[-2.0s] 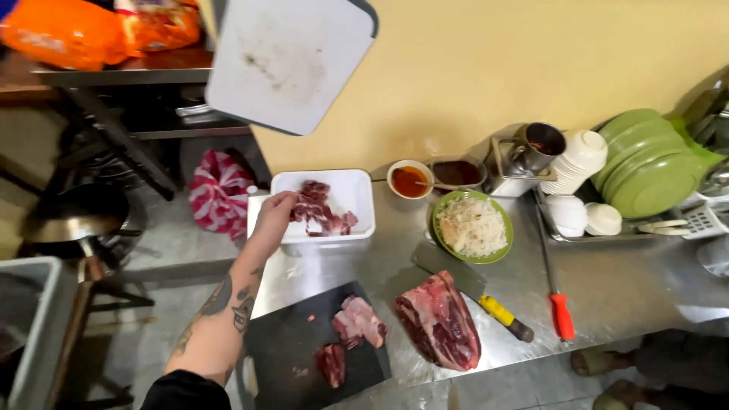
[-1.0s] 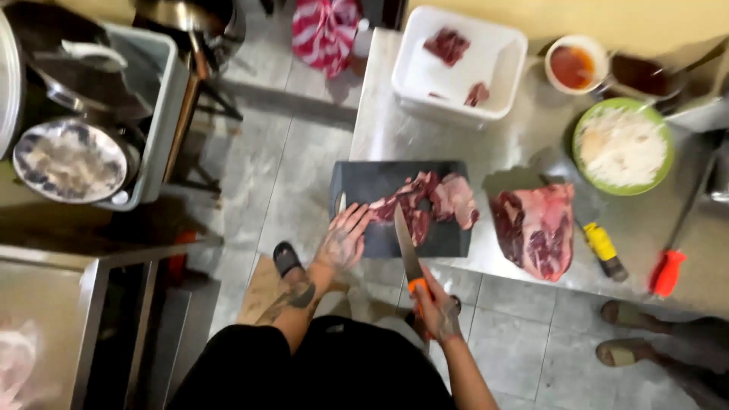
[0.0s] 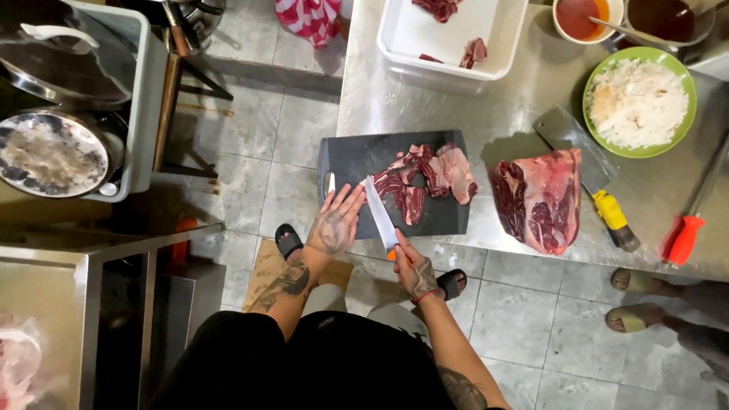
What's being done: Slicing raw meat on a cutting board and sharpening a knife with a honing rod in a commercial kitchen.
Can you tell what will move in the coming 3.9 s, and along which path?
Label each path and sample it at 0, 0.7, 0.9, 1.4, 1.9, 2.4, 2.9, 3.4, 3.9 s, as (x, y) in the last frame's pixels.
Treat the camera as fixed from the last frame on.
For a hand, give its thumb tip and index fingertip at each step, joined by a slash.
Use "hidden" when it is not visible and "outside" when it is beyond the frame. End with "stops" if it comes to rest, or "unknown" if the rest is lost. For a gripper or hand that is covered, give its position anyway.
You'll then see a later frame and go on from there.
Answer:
orange-handled knife: (383, 222) (374, 215) (374, 216) (370, 216) (375, 226) (378, 250) (441, 296) (385, 237) (427, 272)
left hand: (354, 219)/(365, 194) (349, 221)/(362, 195) (349, 222)/(362, 195) (348, 223)/(361, 196) (349, 223)/(362, 196) (346, 222)/(360, 196) (341, 203)/(357, 196) (343, 198)/(357, 192) (380, 196)/(377, 176)
right hand: (399, 248)/(397, 234) (388, 242)/(387, 225) (388, 243)/(387, 226) (385, 239)/(384, 222) (387, 247)/(385, 230) (397, 274)/(392, 254) (450, 330)/(454, 307) (399, 268)/(402, 248) (437, 302)/(442, 281)

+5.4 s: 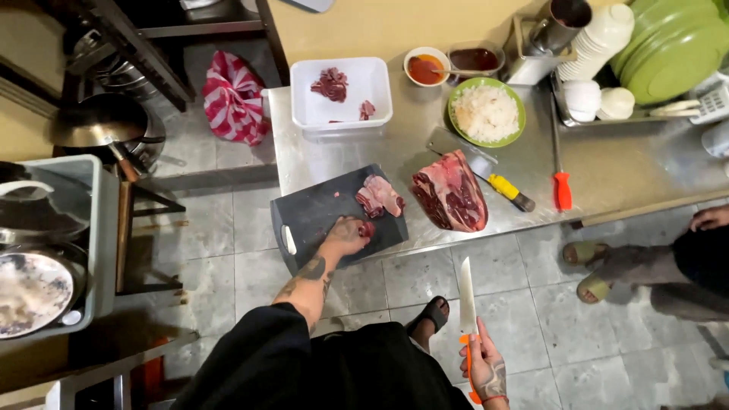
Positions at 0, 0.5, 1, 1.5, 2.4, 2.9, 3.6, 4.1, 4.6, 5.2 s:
orange-handled knife: (467, 314) (429, 291) (378, 267) (355, 254) (352, 251) (347, 239) (345, 241) (344, 235) (351, 257) (363, 277)
small dark red meat chunk: (363, 231) (328, 215) (343, 239) (338, 237) (343, 240) stops
left hand: (368, 239)/(360, 238) (333, 223)/(341, 220) (338, 265)/(342, 241) (345, 267)/(342, 236) stops
right hand: (473, 332)/(480, 320) (437, 305)/(441, 286) (393, 291)/(391, 270) (369, 283)/(365, 267) (362, 278)/(361, 258) (356, 272)/(355, 251) (360, 273)/(358, 254) (356, 269)/(355, 249) (364, 282)/(359, 263) (379, 299)/(375, 279)

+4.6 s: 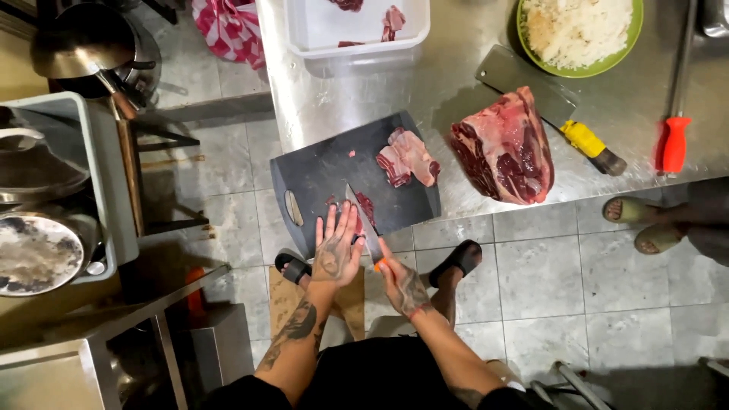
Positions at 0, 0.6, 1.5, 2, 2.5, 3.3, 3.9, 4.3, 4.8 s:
orange-handled knife: (368, 231) (381, 259) (381, 250) (379, 247) (382, 248) (379, 245) (378, 255) stops
left hand: (362, 242)/(354, 209) (361, 238)/(354, 208) (350, 209)/(341, 205) (350, 207)/(339, 203) (338, 231)/(344, 224) (337, 228)/(336, 228) (345, 231)/(352, 224) (348, 226)/(350, 222) (342, 225)/(347, 221)
right hand: (382, 263)/(379, 238) (400, 287)/(396, 261) (394, 277)/(392, 251) (394, 275)/(392, 249) (397, 274)/(396, 248) (398, 278)/(396, 251) (398, 290)/(394, 262) stops

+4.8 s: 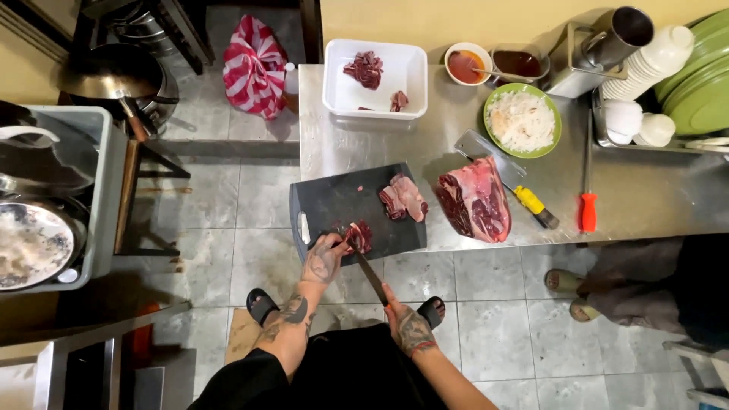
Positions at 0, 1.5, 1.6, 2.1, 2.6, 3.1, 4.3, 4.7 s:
orange-handled knife: (371, 277) (428, 300) (424, 295) (417, 299) (419, 304) (393, 291) (361, 261) (359, 262)
small dark red meat chunk: (358, 237) (342, 231) (339, 232) (347, 237) (342, 223) (321, 227) (344, 250) (345, 243)
left hand: (342, 249)/(346, 246) (331, 221)/(331, 218) (323, 228)/(324, 223) (346, 239)/(348, 234) (340, 219)/(346, 225) (323, 227)/(326, 229) (339, 271)/(347, 242) (350, 268)/(348, 239)
right hand: (387, 309)/(385, 281) (436, 321)/(439, 299) (434, 318)/(436, 296) (426, 321)/(427, 298) (428, 327)/(430, 304) (406, 315)/(405, 291) (373, 287)/(373, 270) (369, 291)/(368, 277)

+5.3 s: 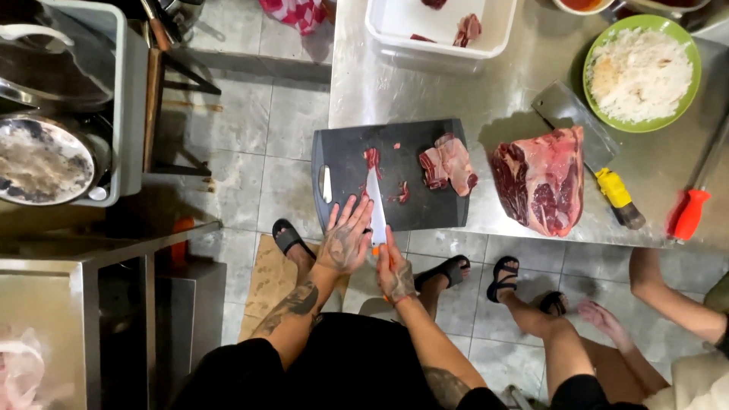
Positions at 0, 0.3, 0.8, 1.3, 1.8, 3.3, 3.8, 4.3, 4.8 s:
orange-handled knife: (376, 214) (373, 212) (375, 231) (405, 277) (382, 239) (371, 225) (367, 217) (368, 216) (367, 211)
left hand: (368, 238)/(370, 205) (367, 237)/(370, 205) (368, 236)/(370, 203) (359, 213)/(356, 203) (358, 205)/(351, 201) (353, 211)/(347, 214) stops
right hand: (380, 253)/(383, 232) (380, 253)/(383, 230) (385, 265)/(385, 242) (426, 309)/(422, 285) (392, 271)/(394, 249) (373, 266)/(378, 237) (368, 262)/(375, 235) (368, 263)/(372, 236) (362, 258)/(368, 229)

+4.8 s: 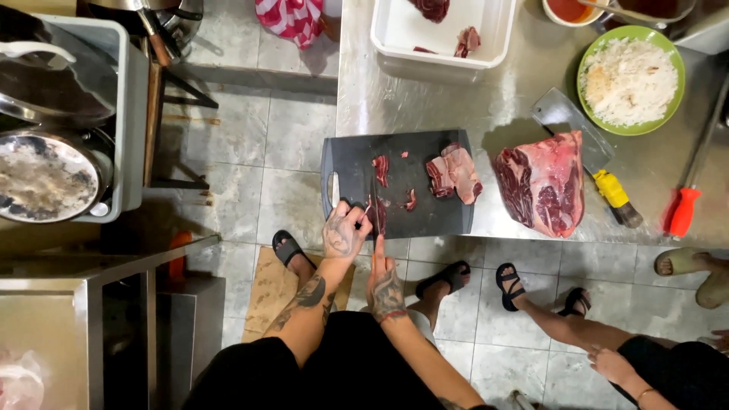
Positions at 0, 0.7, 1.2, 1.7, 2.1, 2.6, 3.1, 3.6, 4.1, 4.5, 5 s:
orange-handled knife: (377, 219) (386, 256) (394, 259) (456, 291) (490, 309) (490, 324) (494, 293) (506, 308) (507, 321) (503, 303) (487, 291)
small dark red meat chunk: (376, 214) (377, 214) (370, 211) (367, 205) (340, 160) (436, 35) (436, 35) (436, 35) (436, 35) (436, 35) hidden
small red meat slice: (380, 170) (380, 170) (380, 170) (380, 170) (380, 170) (392, 146) (409, 111) (436, 54) hidden hidden hidden
pale fatty meat piece: (453, 173) (453, 173) (453, 173) (453, 173) (453, 173) (453, 173) (453, 173) (453, 173) (453, 173) (457, 182) (467, 203)
left hand: (365, 218)/(358, 224) (357, 217)/(353, 222) (370, 217)/(357, 209) (369, 215)/(365, 213) (359, 165)/(356, 165) (425, 80)/(421, 63) (391, 191)/(392, 182) (445, 42)/(440, 63) (434, 151)/(425, 143) (445, 175)/(438, 179) (414, 215)/(407, 218)
right hand: (372, 265)/(379, 235) (404, 309)/(401, 292) (407, 298)/(409, 269) (453, 317)/(469, 292) (483, 338)/(504, 317) (487, 352)/(505, 333) (490, 327)/(506, 301) (500, 342)/(515, 319) (501, 353)/(519, 331) (498, 334)/(516, 312) (480, 321)/(495, 293)

